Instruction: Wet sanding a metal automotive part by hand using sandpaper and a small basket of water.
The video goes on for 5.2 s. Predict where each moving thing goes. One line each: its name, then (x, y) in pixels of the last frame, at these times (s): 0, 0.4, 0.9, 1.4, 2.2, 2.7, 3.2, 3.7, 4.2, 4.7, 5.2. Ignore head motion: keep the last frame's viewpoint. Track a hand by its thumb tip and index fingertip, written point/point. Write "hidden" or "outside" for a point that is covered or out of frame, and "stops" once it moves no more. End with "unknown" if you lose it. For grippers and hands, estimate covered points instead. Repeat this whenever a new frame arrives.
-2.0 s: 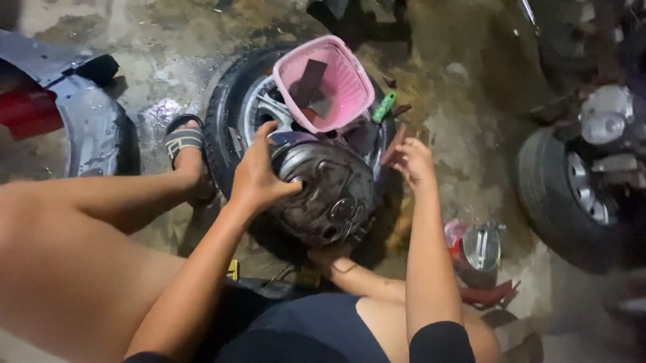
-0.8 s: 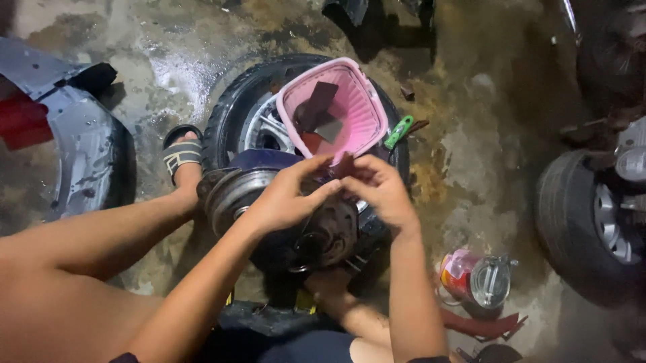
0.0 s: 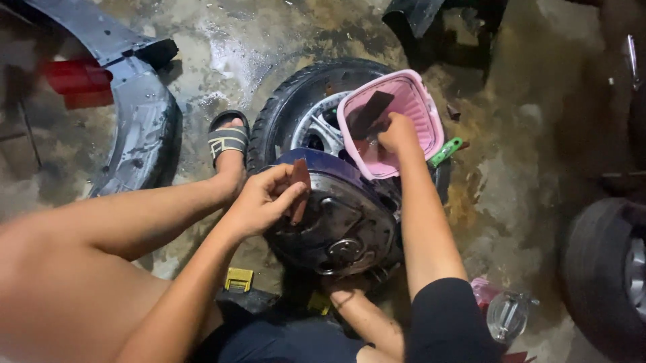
reddish-brown folded sandpaper: (300, 190) (307, 186) (314, 162) (311, 174) (300, 166) (304, 162) (309, 159) (313, 155) (305, 152) (307, 146) (298, 158)
dark olive-grey folded sandpaper: (374, 142) (376, 142) (382, 143) (340, 172) (388, 143) (377, 148) (375, 140) (355, 136) (376, 152) (351, 153) (407, 141)
left hand: (301, 184)/(307, 180) (308, 181)/(314, 177) (312, 171)/(319, 160) (325, 182)/(331, 174) (298, 175)/(305, 165) (304, 174)/(309, 161) (299, 167)/(311, 147) (312, 169)/(312, 158) (306, 162)/(305, 157) (306, 157)/(306, 153) (291, 162)/(298, 148)
right hand: (380, 135)/(387, 125) (384, 138)/(376, 131) (392, 143)/(385, 134) (352, 167)/(339, 157) (397, 137)/(386, 127) (385, 144)/(370, 140) (387, 149)/(374, 139) (371, 132)/(344, 125) (381, 142)/(373, 144) (364, 144)/(350, 137) (413, 133)/(402, 130)

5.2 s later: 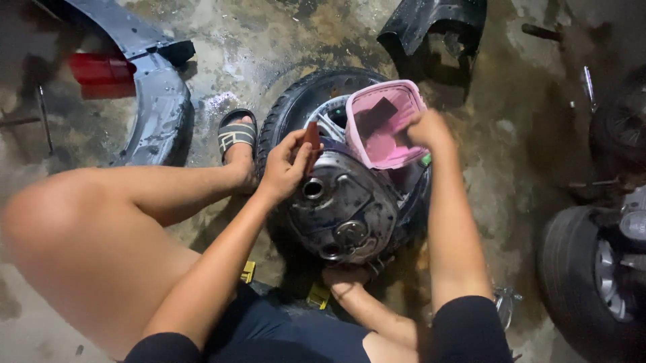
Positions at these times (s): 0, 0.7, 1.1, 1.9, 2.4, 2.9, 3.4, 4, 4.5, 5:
oval metal fuel tank: (338, 204) (338, 204) (338, 204) (327, 207) (333, 204) (300, 183) (300, 172) (324, 176) (321, 181) (323, 183)
reddish-brown folded sandpaper: (312, 144) (324, 135) (350, 134) (311, 124) stops
dark olive-grey folded sandpaper: (405, 137) (370, 137) (395, 125) (384, 183) (399, 191) (364, 182) (366, 133) (373, 145) (387, 118) (340, 97)
left hand: (310, 143)/(316, 131) (324, 145)/(325, 136) (338, 140)/(350, 130) (296, 160)/(274, 131) (282, 194)/(285, 212) (247, 146)/(246, 165) (262, 126)/(249, 152) (294, 126)/(285, 149) (287, 148)/(288, 140) (299, 130)/(296, 130)
right hand: (410, 131)/(400, 129) (379, 131)/(366, 126) (407, 130)/(388, 117) (389, 183)/(381, 179) (396, 178)/(396, 181) (358, 169)/(360, 171) (362, 121)/(361, 121) (381, 144)/(374, 139) (396, 114)/(382, 107) (359, 105)/(339, 96)

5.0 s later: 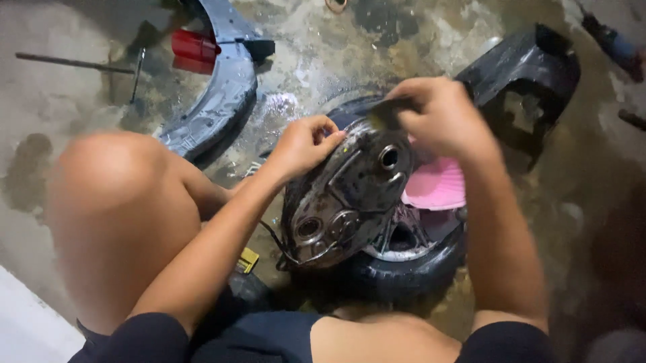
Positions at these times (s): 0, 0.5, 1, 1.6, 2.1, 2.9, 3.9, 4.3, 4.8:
oval metal fuel tank: (346, 194) (354, 188) (359, 189) (351, 190) (342, 193) (348, 192) (346, 193) (362, 185) (365, 184)
dark olive-grey folded sandpaper: (389, 113) (436, 175) (423, 181) (397, 126) (365, 118) (391, 117) (397, 114) (426, 104) (453, 166)
left hand: (340, 135)/(337, 136) (348, 140)/(346, 138) (351, 134)/(348, 134) (366, 129)/(358, 123) (355, 163)/(349, 128) (323, 154)/(331, 130) (289, 189)/(299, 166) (298, 157)/(300, 157) (307, 148)/(312, 146)
right hand: (406, 126)/(389, 112) (438, 172)/(434, 166) (424, 179)/(418, 177) (419, 129)/(397, 123) (380, 119)/(365, 110) (400, 122)/(395, 116) (407, 119)/(402, 114) (440, 109)/(438, 97) (459, 172)/(450, 163)

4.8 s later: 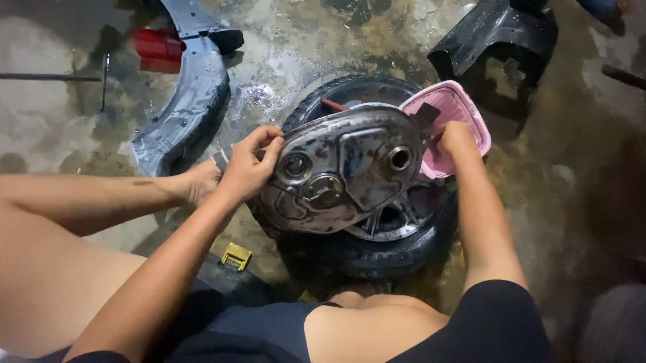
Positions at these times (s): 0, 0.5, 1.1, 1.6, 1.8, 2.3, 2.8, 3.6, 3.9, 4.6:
oval metal fuel tank: (339, 168) (344, 173) (333, 171) (326, 173) (334, 171) (333, 167) (335, 169) (331, 178) (331, 175) (326, 179)
dark olive-grey folded sandpaper: (436, 141) (435, 147) (440, 141) (334, 121) (367, 98) (441, 151) (408, 146) (320, 133) (341, 96) (346, 99)
left hand: (278, 138)/(284, 136) (286, 131)/(294, 132) (276, 141)/(286, 136) (296, 140)/(286, 137) (313, 150)/(297, 128) (278, 143)/(289, 131) (275, 144)/(290, 135) (287, 145)/(298, 133) (286, 137)/(299, 134) (264, 175)/(275, 137)
right hand: (442, 147)/(433, 138) (433, 149)/(432, 148) (457, 141)/(440, 143) (342, 127)/(330, 117) (381, 99)/(368, 91) (450, 148)/(439, 147) (415, 164)/(417, 164) (331, 139)/(310, 125) (353, 99)/(337, 91) (356, 101)/(348, 94)

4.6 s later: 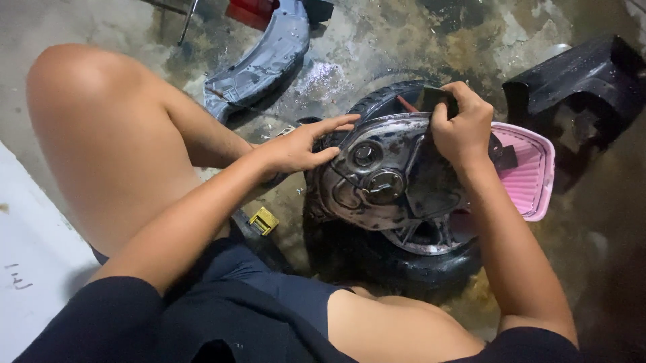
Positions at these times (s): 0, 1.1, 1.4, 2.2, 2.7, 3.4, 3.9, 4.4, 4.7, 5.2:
oval metal fuel tank: (396, 171) (401, 169) (408, 170) (409, 170) (405, 169) (401, 171) (397, 167) (410, 172) stops
dark olive-grey folded sandpaper: (435, 99) (448, 102) (528, 160) (513, 178) (505, 189) (451, 108) (443, 100) (474, 89) (479, 96) (477, 95)
left hand: (335, 149)/(359, 116) (345, 135)/(356, 130) (327, 151)/(347, 131) (326, 157)/(350, 132) (334, 146)/(356, 147) (351, 137)/(356, 138) (347, 134)/(353, 145) (436, 172)/(454, 129) (431, 177)/(451, 133) (442, 151)/(450, 114)
right hand: (445, 104)/(439, 94) (464, 106)/(456, 93) (533, 157)/(530, 154) (469, 177)/(469, 177) (507, 185)/(495, 180) (466, 120)/(449, 92) (452, 104)/(448, 95) (488, 92)/(489, 87) (495, 102)/(495, 96) (490, 102)/(491, 95)

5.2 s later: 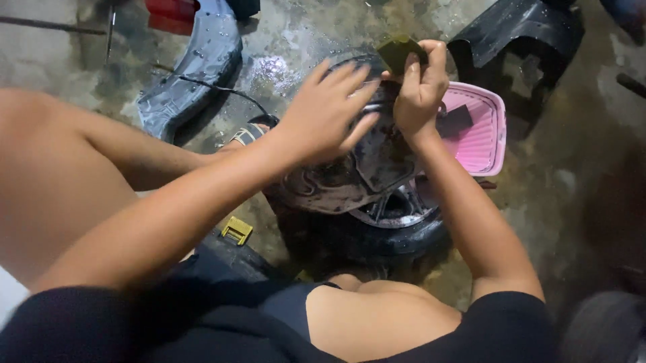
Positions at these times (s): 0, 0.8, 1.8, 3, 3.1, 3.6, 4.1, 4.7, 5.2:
dark olive-grey folded sandpaper: (401, 54) (408, 57) (355, 66) (356, 72) (354, 72) (356, 70) (358, 71) (360, 71) (352, 70)
left hand: (378, 118)/(378, 79) (363, 113)/(371, 82) (342, 66)/(338, 70) (343, 70)/(340, 72) (342, 71)/(337, 75) (343, 72)/(339, 76) (345, 74)/(340, 75) (347, 74)/(341, 74) (340, 73)/(338, 69)
right hand: (414, 58)/(413, 52) (420, 60)/(420, 55) (344, 183)/(378, 141) (355, 201)/(366, 152) (346, 185)/(358, 129) (390, 200)/(409, 158) (357, 150)/(420, 99) (366, 193)/(406, 152) (383, 163)/(415, 127)

